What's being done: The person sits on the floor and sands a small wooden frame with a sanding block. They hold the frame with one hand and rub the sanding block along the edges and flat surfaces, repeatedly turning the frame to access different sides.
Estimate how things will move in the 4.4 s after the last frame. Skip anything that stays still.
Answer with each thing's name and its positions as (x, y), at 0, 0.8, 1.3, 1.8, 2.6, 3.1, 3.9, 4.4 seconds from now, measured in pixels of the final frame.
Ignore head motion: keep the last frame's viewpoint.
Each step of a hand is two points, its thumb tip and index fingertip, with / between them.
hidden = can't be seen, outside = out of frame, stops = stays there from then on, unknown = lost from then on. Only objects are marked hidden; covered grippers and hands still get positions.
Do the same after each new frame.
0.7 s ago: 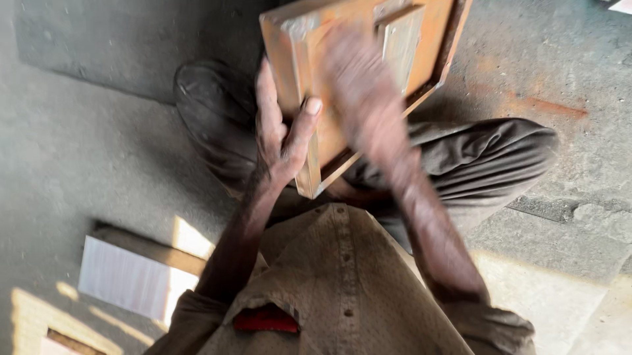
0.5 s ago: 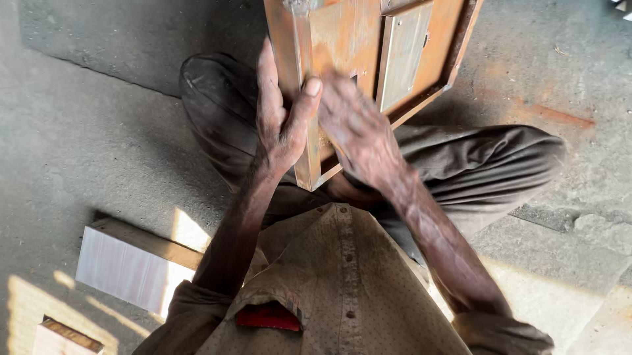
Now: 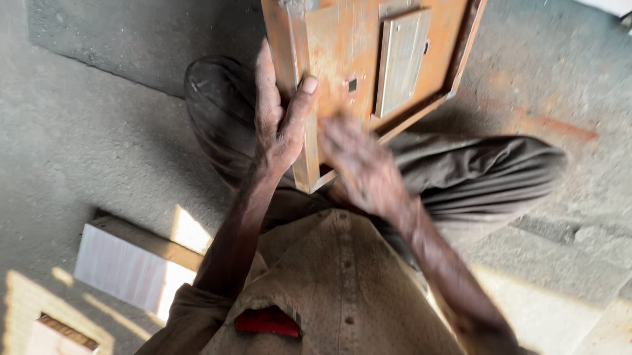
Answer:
orange-brown rectangular frame panel: (365, 69) (379, 68) (380, 68) (384, 71) (386, 66) (383, 60) (391, 49) (397, 53)
orange sandpaper pad: (341, 123) (342, 148) (338, 160) (371, 129) (370, 128) (396, 114) (350, 47) (356, 41)
left hand: (311, 88)/(274, 42) (341, 85)/(297, 26) (346, 74)/(315, 20) (350, 72)/(329, 24) (351, 55)/(331, 14) (349, 53)/(322, 5) (339, 58)/(306, 3) (342, 68)/(300, 11)
right hand: (336, 141)/(317, 119) (355, 173)/(342, 152) (363, 173)/(348, 147) (375, 161)/(361, 138) (361, 157)/(359, 136) (410, 147)/(404, 122) (345, 87)/(331, 60) (353, 66)/(368, 9)

